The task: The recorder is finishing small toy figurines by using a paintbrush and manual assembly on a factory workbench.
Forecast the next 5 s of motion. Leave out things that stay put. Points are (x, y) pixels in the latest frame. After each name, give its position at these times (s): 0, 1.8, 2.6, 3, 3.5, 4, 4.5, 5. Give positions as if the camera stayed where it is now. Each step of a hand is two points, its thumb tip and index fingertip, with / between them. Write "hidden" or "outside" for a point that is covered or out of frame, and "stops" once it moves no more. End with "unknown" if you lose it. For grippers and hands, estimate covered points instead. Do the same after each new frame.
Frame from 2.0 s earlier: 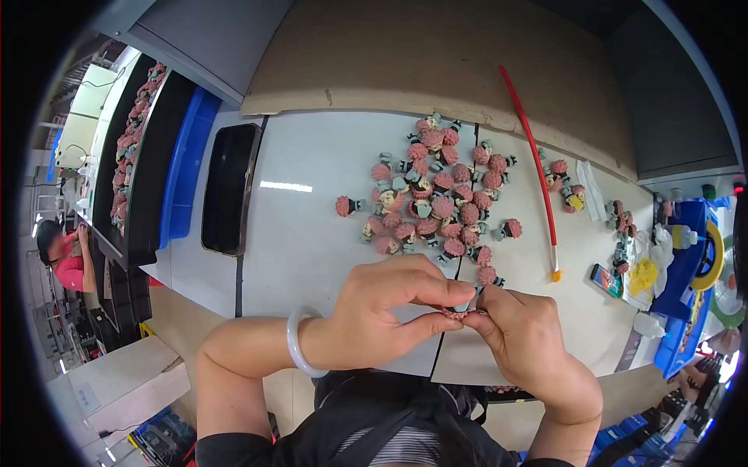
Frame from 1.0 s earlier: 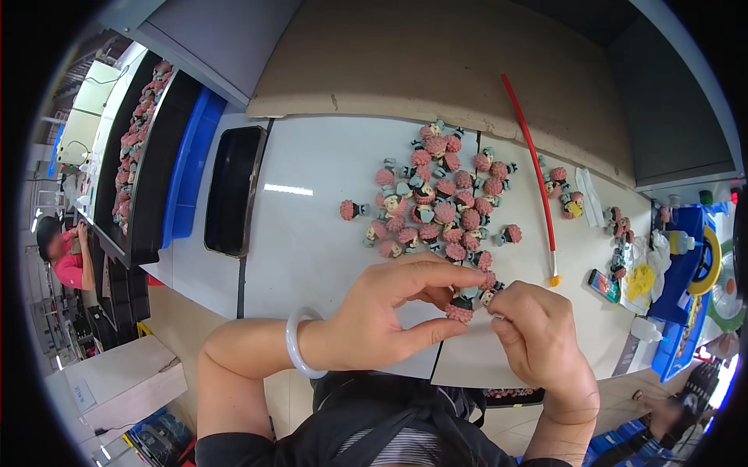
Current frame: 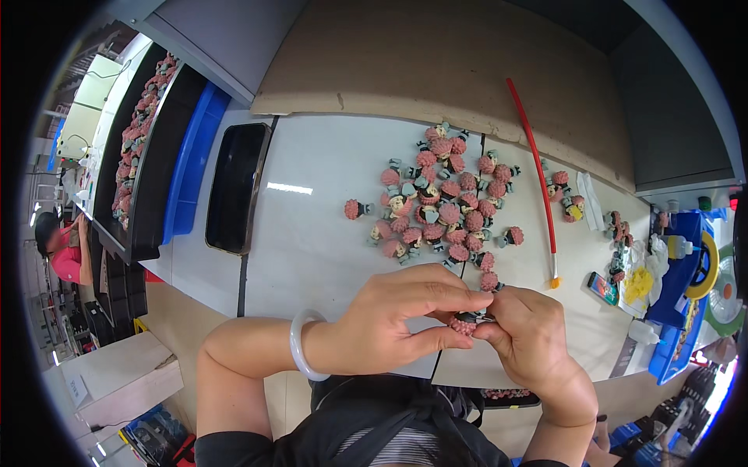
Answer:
right hand: (462, 333)/(493, 319) (461, 334)/(491, 321) (458, 335)/(488, 321) (459, 338)/(494, 324) (460, 340)/(491, 323) (459, 344)/(491, 324) (458, 349)/(495, 327) (462, 350)/(499, 326)

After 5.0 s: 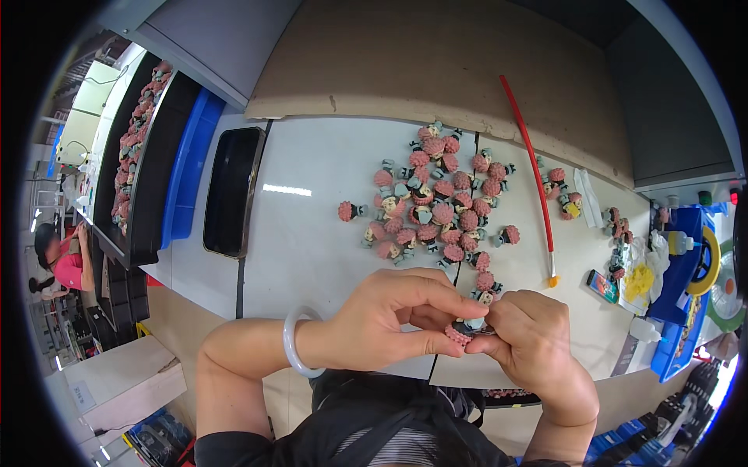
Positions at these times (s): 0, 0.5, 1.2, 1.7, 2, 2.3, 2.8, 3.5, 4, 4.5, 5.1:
pink-haired toy figurine: (464, 330) (461, 329) (459, 329) (456, 328) (457, 302) (455, 314) (461, 340) (438, 348) (415, 337) (413, 350) (412, 353)
red paintbrush: (538, 175) (538, 175) (538, 175) (538, 175) (538, 175) (552, 183) (658, 367) (554, 213) (541, 227) stops
black craft knife: (487, 330) (485, 328) (482, 328) (479, 328) (551, 274) (554, 265) (586, 345) (554, 294) (455, 347) (438, 354) (434, 352)
left hand: (452, 355)/(479, 312) (452, 355)/(479, 308) (455, 357)/(475, 310) (455, 357)/(473, 306) (456, 332)/(468, 284) (453, 335)/(457, 300) (460, 353)/(456, 327) (426, 365)/(446, 328) (407, 351)/(418, 322) (408, 360)/(415, 342) (409, 360)/(411, 348)
right hand: (457, 351)/(495, 326) (455, 346)/(495, 329) (458, 342)/(489, 326) (460, 336)/(489, 322) (513, 284)/(536, 272) (553, 269)/(567, 263) (566, 313)/(577, 323) (551, 296)/(562, 295) (438, 350)/(458, 346) (424, 357)/(447, 359) (424, 357)/(445, 357)

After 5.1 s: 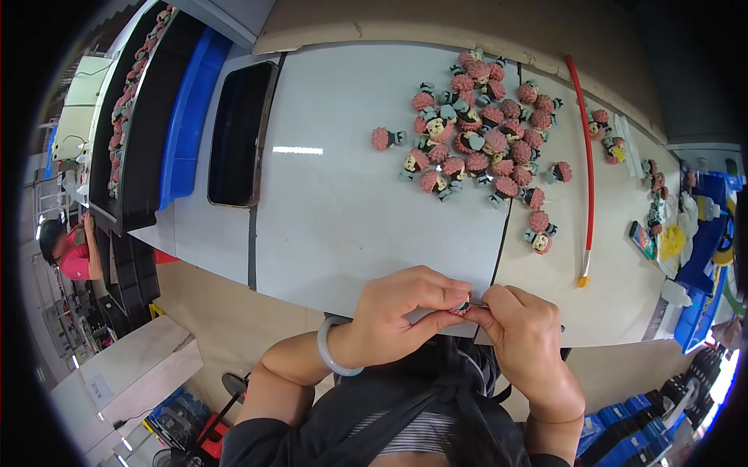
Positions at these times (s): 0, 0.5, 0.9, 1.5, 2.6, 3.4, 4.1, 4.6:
pink-haired toy figurine: (459, 307) (459, 304) (458, 310) (458, 313) (457, 315) (460, 303) (434, 282) (433, 277)
red paintbrush: (590, 167) (590, 167) (590, 167) (590, 167) (590, 167) (632, 293) (627, 193) (627, 193)
black craft knife: (482, 306) (498, 309) (485, 311) (481, 312) (489, 314) (568, 297) (625, 249) (717, 289)
left hand: (454, 316)/(460, 301) (462, 323)/(470, 281) (464, 337)/(470, 290) (462, 340)/(471, 291) (466, 343)/(476, 296) (462, 319)/(457, 298) (437, 300)/(430, 276) (434, 294)/(422, 268)
right hand: (470, 312)/(493, 311) (474, 311)/(504, 312) (465, 315)/(496, 315) (463, 321)/(497, 315) (480, 317)/(509, 308) (526, 285)/(536, 287) (635, 252)/(643, 249) (710, 281)/(712, 279)

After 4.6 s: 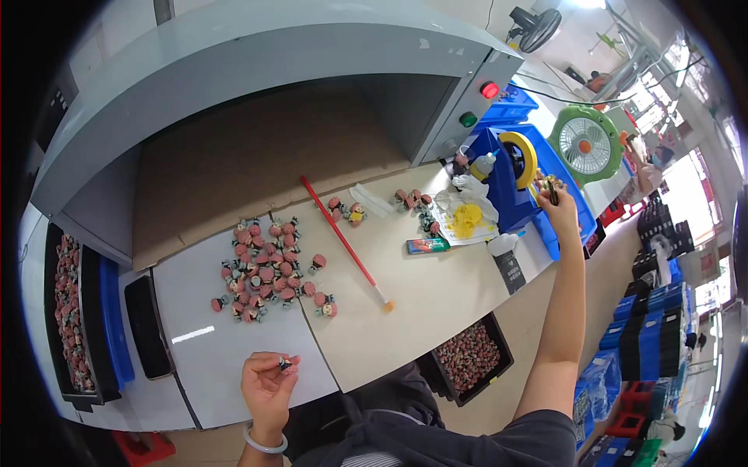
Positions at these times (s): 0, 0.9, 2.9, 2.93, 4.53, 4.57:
pink-haired toy figurine: (285, 365) (303, 362) hidden hidden hidden hidden
pink-haired toy figurine: (219, 304) (219, 304) (219, 304) (219, 304) (262, 334) (260, 334)
black craft knife: (552, 193) (509, 282) hidden hidden (354, 282) (365, 265)
small yellow piece: (543, 187) (477, 282) hidden hidden hidden hidden
left hand: (295, 375)/(275, 363) (311, 372)/(296, 350) (294, 383)/(292, 361) (280, 375)/(278, 353) (293, 360)/(277, 327) (292, 360)/(276, 327)
right hand: (539, 196)/(542, 193) (484, 285)/(491, 260) (596, 184)/(602, 176) (591, 179)/(598, 171) (338, 288)/(342, 272) (345, 274)/(352, 256)

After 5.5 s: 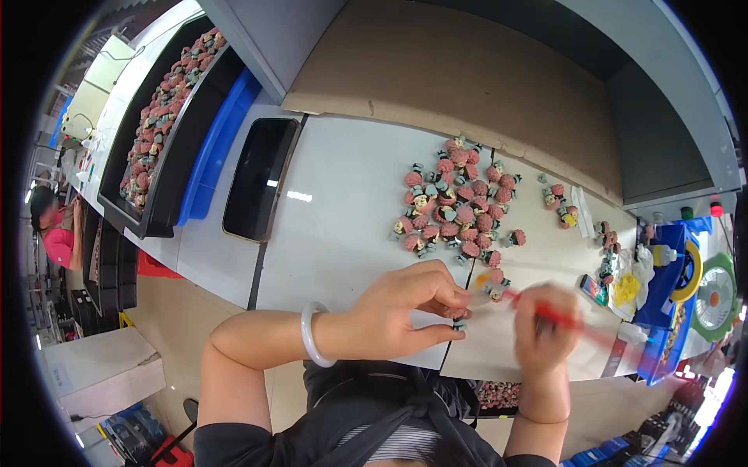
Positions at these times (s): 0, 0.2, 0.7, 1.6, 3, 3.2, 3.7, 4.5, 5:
pink-haired toy figurine: (458, 319) (457, 301) (456, 293) (448, 311) (451, 314) (452, 315) (452, 318) stops
red paintbrush: (579, 328) (588, 219) (526, 217) stops
black craft knife: (542, 325) (569, 273) (499, 305) (481, 315) (482, 316) (482, 317) (479, 319) stops
left hand: (452, 336)/(460, 308) (448, 325)/(463, 285) (444, 286)/(464, 277) (445, 333)/(468, 294) (445, 336)/(465, 294) (447, 338)/(467, 298) (447, 340)/(466, 301) (445, 346)/(466, 305) (444, 349)/(467, 309)
right hand: (521, 292)/(529, 295) (564, 269)/(573, 269) (488, 313)/(493, 299) (466, 324)/(471, 290) (456, 322)/(483, 313) (453, 327)/(485, 317) (449, 329)/(482, 319) (452, 331)/(483, 320) (450, 336)/(479, 324)

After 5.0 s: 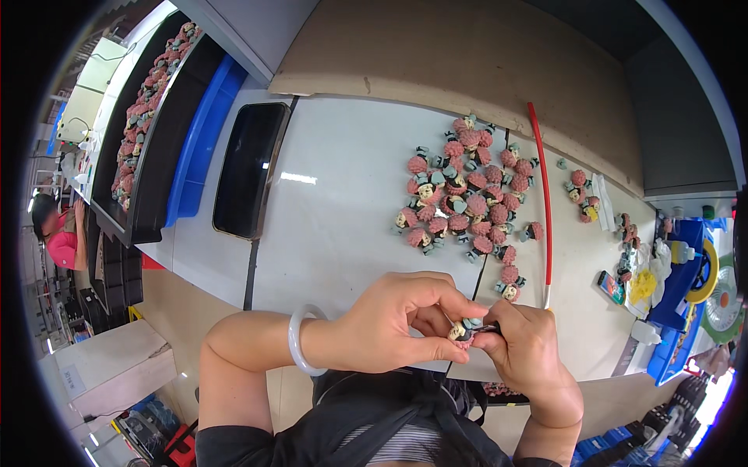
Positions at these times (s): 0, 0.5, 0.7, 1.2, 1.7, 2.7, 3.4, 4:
pink-haired toy figurine: (463, 332) (462, 329) (461, 330) (461, 324) (457, 323) (456, 319) stops
black craft knife: (491, 328) (492, 327) (491, 328) (509, 329) (485, 325) (486, 323) (485, 318) (482, 317)
left hand: (454, 358)/(480, 315) (455, 358)/(481, 311) (455, 358)/(480, 313) (456, 351)/(478, 308) (456, 345)/(476, 306) (458, 341)/(475, 301) (457, 339)/(476, 297) (456, 335)/(474, 297)
right hand: (460, 341)/(492, 328) (460, 338)/(494, 325) (460, 337)/(495, 327) (478, 337)/(491, 314) (471, 334)/(478, 292) (473, 331)/(479, 294) (475, 323)/(484, 287) (470, 325)/(475, 291)

